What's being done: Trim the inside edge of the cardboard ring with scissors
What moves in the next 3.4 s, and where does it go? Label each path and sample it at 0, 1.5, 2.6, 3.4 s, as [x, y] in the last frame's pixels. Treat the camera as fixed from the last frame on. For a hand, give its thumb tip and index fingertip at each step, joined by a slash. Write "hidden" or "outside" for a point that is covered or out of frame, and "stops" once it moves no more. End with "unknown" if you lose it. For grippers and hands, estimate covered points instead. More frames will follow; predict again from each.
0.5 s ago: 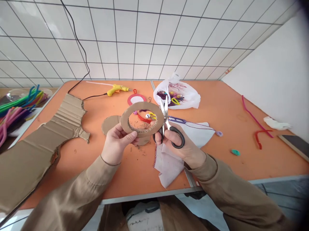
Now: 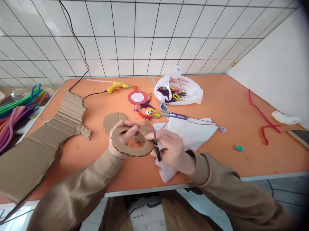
cardboard ring: [134, 140] [147, 122] [138, 125] [148, 116]
black-handled scissors: [155, 141] hidden [173, 129] [168, 121]
left hand: [139, 125]/[134, 126] [136, 127]/[130, 130] [124, 121]/[130, 117] [144, 129]/[139, 134]

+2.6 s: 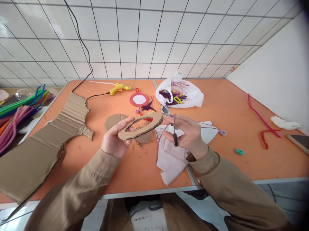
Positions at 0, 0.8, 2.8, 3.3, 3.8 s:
cardboard ring: [141, 126] [150, 118] [149, 126] [152, 123] [151, 127]
black-handled scissors: [175, 132] [170, 123] hidden [156, 143] hidden
left hand: [128, 123]/[133, 119] [147, 131]/[141, 136] [140, 129]/[136, 130] [140, 128]/[133, 130] [142, 130]/[137, 129]
right hand: [163, 129]/[160, 121] [156, 129]/[160, 131] unknown

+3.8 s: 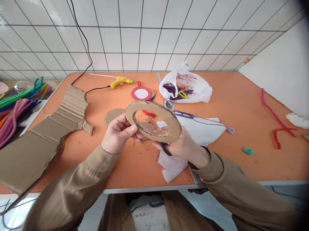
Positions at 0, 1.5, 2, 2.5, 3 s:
cardboard ring: [153, 122] [157, 132] [157, 125] stops
left hand: [143, 126]/[138, 125] [151, 131]/[139, 128] [149, 127]/[137, 127] [149, 130]/[137, 128] [149, 130]/[137, 129]

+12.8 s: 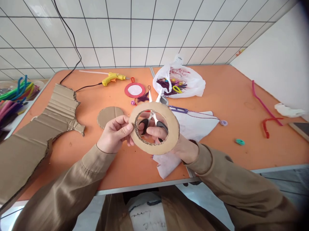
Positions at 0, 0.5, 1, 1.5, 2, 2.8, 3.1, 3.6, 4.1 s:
cardboard ring: [154, 128] [158, 141] [160, 144] [148, 116] [138, 108] [138, 113] [140, 110] [143, 111] [147, 115]
black-handled scissors: [153, 116] [154, 117] [156, 118] [152, 122] [144, 129] [162, 116] [164, 117] [154, 123] hidden
left hand: [137, 124]/[133, 127] [142, 130]/[138, 133] [139, 130]/[138, 135] [131, 126]/[128, 126] [123, 119]/[120, 120] [126, 115]/[123, 114] [139, 125]/[134, 121] [129, 121]/[128, 115] [129, 118]/[126, 113]
right hand: [144, 128]/[137, 120] [144, 129]/[152, 134] [142, 129]/[148, 133] [148, 135]/[138, 128] [143, 147]/[141, 144] [150, 124]/[151, 127] [150, 124]/[151, 125] [145, 135]/[145, 140] unknown

